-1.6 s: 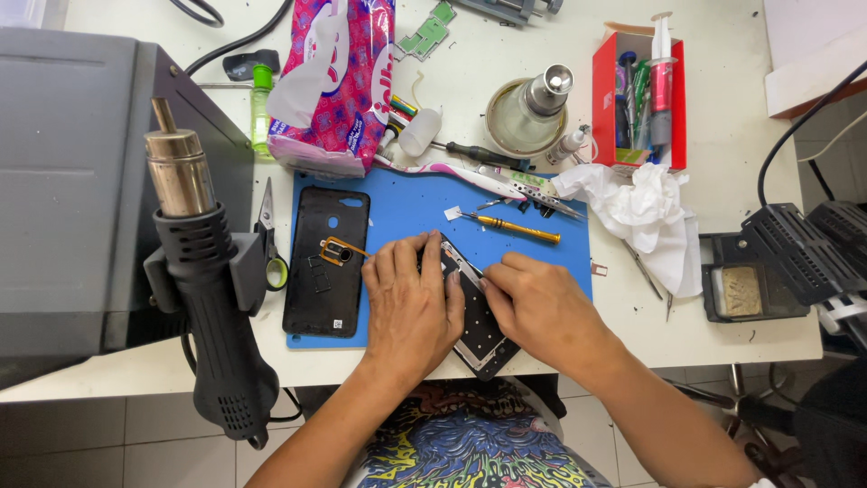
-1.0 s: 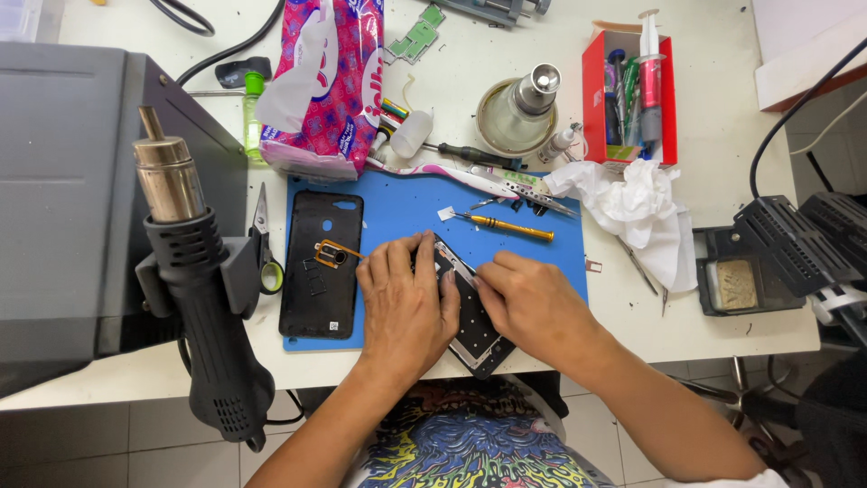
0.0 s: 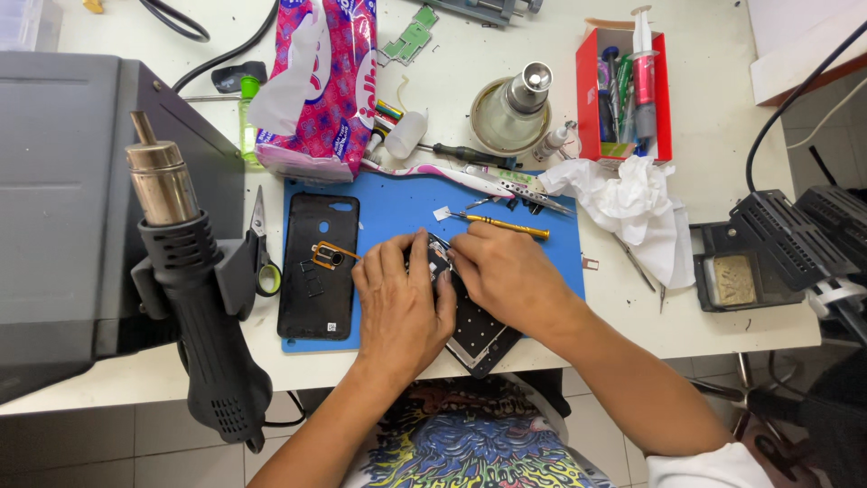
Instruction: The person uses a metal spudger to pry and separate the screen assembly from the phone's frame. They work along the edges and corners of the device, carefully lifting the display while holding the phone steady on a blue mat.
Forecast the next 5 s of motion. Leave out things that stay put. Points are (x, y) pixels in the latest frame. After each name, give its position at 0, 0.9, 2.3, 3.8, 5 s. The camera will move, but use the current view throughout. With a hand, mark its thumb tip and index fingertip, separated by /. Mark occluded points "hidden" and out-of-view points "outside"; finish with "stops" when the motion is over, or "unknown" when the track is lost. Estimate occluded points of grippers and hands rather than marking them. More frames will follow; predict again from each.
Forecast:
thin metal spudger with dark grip: (444, 244) (497, 275) (475, 246) (460, 236) (483, 229)
left hand: (443, 280)/(424, 236) (428, 258)/(414, 220) (423, 246)/(422, 239) stops
right hand: (459, 255)/(459, 263) (469, 301)/(462, 267) (452, 248)/(458, 261) (434, 231)/(450, 256) (450, 226)/(450, 240)

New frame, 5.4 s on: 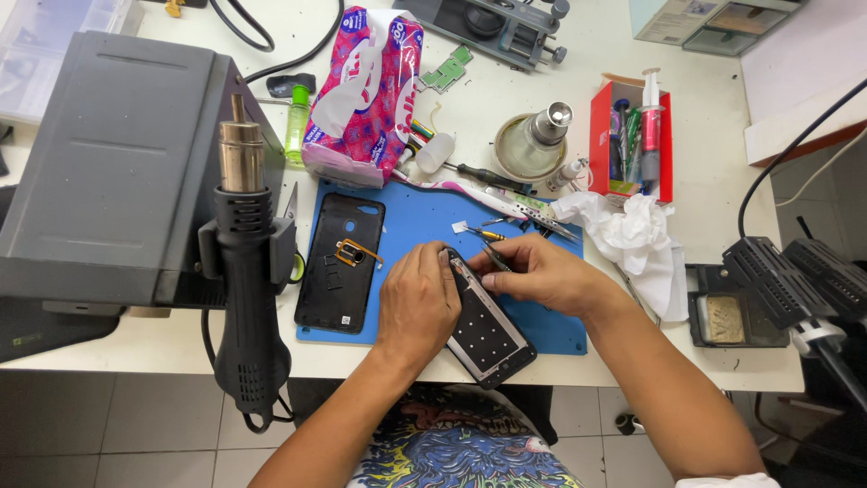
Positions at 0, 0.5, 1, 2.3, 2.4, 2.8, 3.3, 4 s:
thin metal spudger with dark grip: (500, 259) (489, 242) (507, 283) (482, 282) (482, 282) (481, 284) (483, 286) (498, 296)
left hand: (444, 254)/(446, 250) (444, 254)/(444, 251) (452, 258)/(446, 249) (455, 258)/(447, 252) (454, 257)/(447, 252) (453, 257)/(446, 252) (437, 262)/(443, 245) (439, 270)/(424, 252)
right hand: (478, 278)/(467, 273) (466, 241)/(467, 258) (506, 277)/(500, 279) (496, 295)/(492, 293) (496, 296)/(493, 292) (492, 294)/(487, 290) (491, 289)/(484, 288) (460, 332)/(481, 269)

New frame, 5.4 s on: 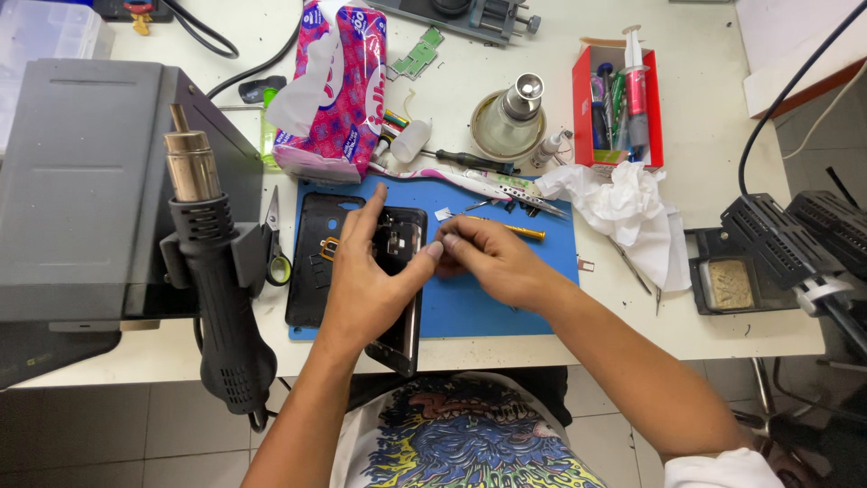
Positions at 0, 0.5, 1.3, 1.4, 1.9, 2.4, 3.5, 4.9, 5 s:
black phone frame with exposed internals: (394, 289) (432, 293) stops
thin metal spudger with dark grip: hidden (544, 278) (525, 277) (533, 306) (527, 297) (523, 297) (515, 295) (526, 295) (527, 295)
left hand: (434, 253)/(379, 187) (486, 306)/(469, 233) (484, 289)/(457, 236) (484, 290)/(457, 237) (485, 292)/(474, 263) (487, 292)/(473, 264) (486, 295)/(455, 249) stops
right hand: (449, 246)/(430, 254) (534, 264)/(515, 254) (518, 280)/(507, 274) (522, 282)/(508, 270) (518, 289)/(505, 281) (514, 292)/(501, 289) (506, 285)/(495, 283) (514, 289)/(501, 281) (514, 288)/(502, 282)

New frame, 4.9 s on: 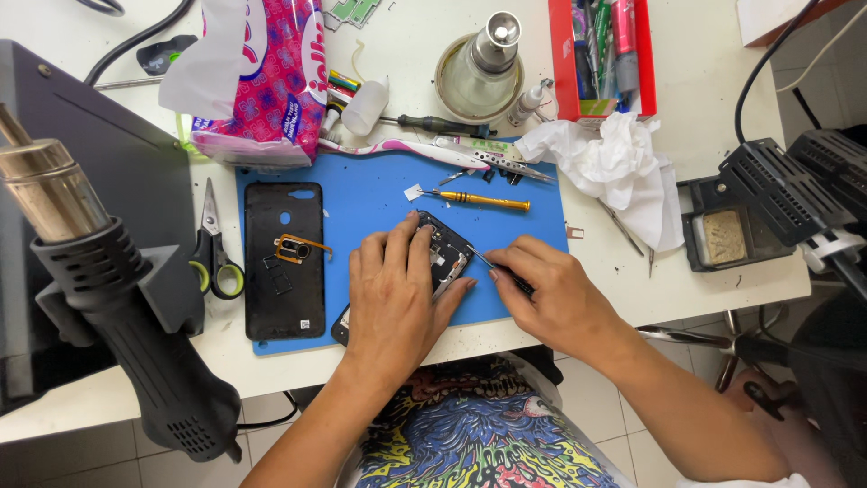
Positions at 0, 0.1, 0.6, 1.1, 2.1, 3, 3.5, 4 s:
thin metal spudger with dark grip: (512, 277) (513, 277) (508, 274) (514, 271) (504, 268) (499, 262) (502, 261) (481, 241)
right hand: (498, 271)/(483, 263) (498, 270)/(485, 264) (492, 266)/(479, 258) (499, 265)/(485, 259) (487, 260)/(473, 255) (480, 252)/(467, 248) (485, 252)/(468, 249) (472, 236)/(455, 231)

